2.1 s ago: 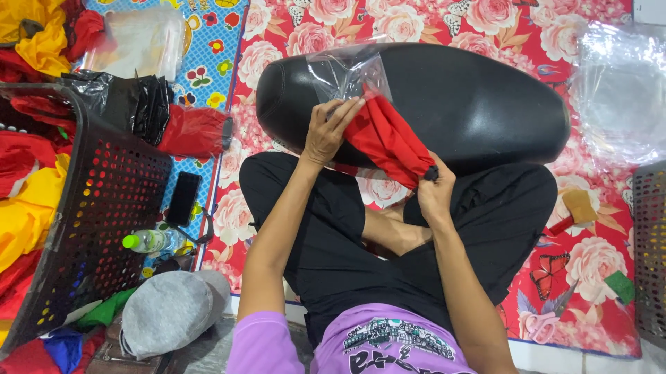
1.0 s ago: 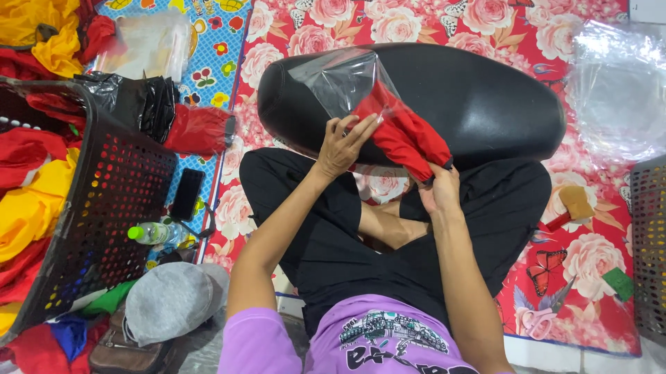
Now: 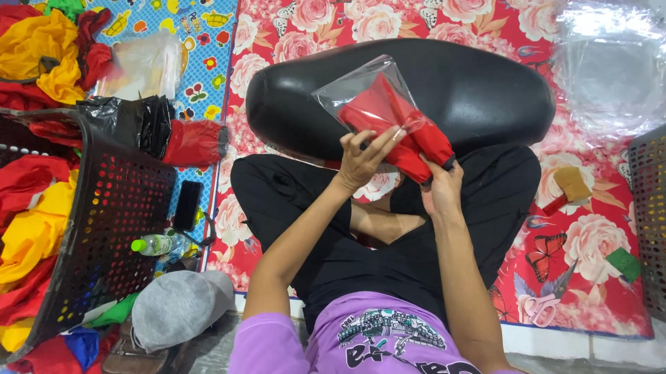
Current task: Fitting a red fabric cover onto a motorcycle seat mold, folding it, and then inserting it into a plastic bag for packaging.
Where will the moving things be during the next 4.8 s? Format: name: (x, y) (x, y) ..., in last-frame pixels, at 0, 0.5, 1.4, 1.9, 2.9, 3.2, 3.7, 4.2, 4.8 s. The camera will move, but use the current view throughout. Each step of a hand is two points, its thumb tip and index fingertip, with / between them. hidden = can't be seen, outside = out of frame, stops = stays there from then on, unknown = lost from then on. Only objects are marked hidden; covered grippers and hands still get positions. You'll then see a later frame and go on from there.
folded red fabric cover: (396, 125) (410, 111) (417, 93) (406, 101) (395, 94) (385, 90) (371, 92) stops
clear plastic bag: (373, 102) (404, 105) (414, 95) (406, 103) (398, 100) (387, 98) (373, 101) stops
left hand: (384, 148)/(400, 135) (408, 164)/(425, 160) (424, 150)/(424, 153) (419, 154)/(419, 155) (401, 161)/(399, 164) (374, 144)/(371, 152) (369, 162)/(367, 163) (372, 171)/(370, 166) (409, 130)/(426, 114)
right hand: (420, 156)/(429, 148) (428, 144)/(440, 149) (430, 140)/(432, 142) (424, 130)/(422, 132) (425, 118)/(424, 121) (409, 105)/(398, 103) (402, 124)/(396, 123) (406, 128)/(400, 143) (407, 131)/(397, 144)

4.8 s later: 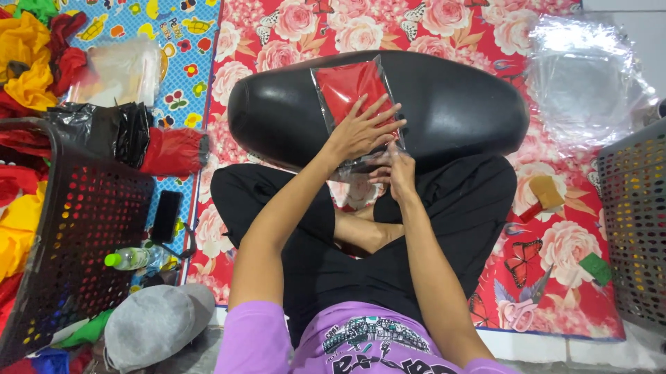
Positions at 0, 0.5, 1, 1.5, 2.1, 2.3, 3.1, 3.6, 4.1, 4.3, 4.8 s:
folded red fabric cover: (355, 102) (357, 106) (356, 101) (357, 103) (355, 104) (357, 105) (360, 105) (337, 108) (334, 106) stops
clear plastic bag: (357, 112) (359, 116) (359, 109) (359, 111) (358, 112) (359, 113) (362, 112) (329, 113) (325, 109) stops
left hand: (393, 139)/(409, 124) (392, 148)/(407, 130) (392, 146)/(398, 131) (399, 141)/(411, 126) (392, 143)/(406, 127) (395, 144)/(404, 128) (374, 143)/(367, 152) (298, 135)/(298, 141) (289, 142)/(296, 143) (312, 138)/(295, 139) (307, 134)/(301, 138)
right hand: (390, 139)/(381, 152) (380, 174)/(380, 189) (350, 118)/(353, 99) (338, 120)/(336, 98) (340, 106)/(339, 85) (392, 111)/(392, 102) (452, 133)/(445, 133) (448, 135)/(443, 135) (445, 135)/(442, 136) stops

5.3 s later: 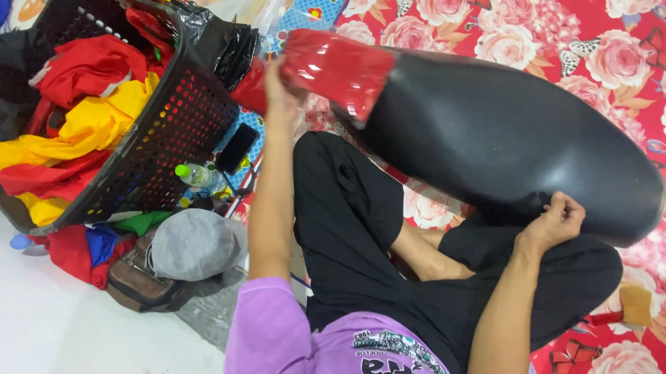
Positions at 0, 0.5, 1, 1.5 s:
folded red fabric cover: (335, 71) (274, 85) (276, 83) (318, 80)
clear plastic bag: (327, 71) (270, 83) (273, 82) (317, 79)
left hand: (284, 57)/(291, 57) (231, 66)/(243, 67) (244, 74)/(250, 83) (332, 100)/(325, 95)
right hand: (559, 195)/(561, 198) (549, 192)/(549, 194) (548, 184)/(551, 186) (573, 200)/(581, 202)

